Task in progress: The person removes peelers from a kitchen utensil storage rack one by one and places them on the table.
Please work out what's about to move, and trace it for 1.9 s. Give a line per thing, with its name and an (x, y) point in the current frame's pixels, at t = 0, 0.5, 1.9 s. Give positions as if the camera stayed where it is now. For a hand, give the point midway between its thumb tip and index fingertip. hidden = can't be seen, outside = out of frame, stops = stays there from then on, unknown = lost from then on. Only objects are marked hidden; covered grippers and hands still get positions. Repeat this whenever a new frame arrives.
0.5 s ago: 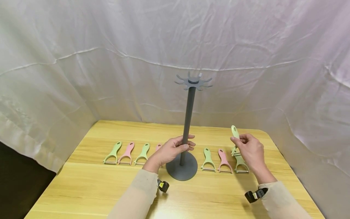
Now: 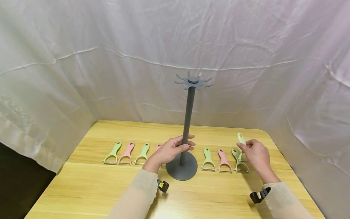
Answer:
light green peeler: (242, 145) (248, 149) (253, 158)
right hand: (242, 145) (248, 150) (254, 160)

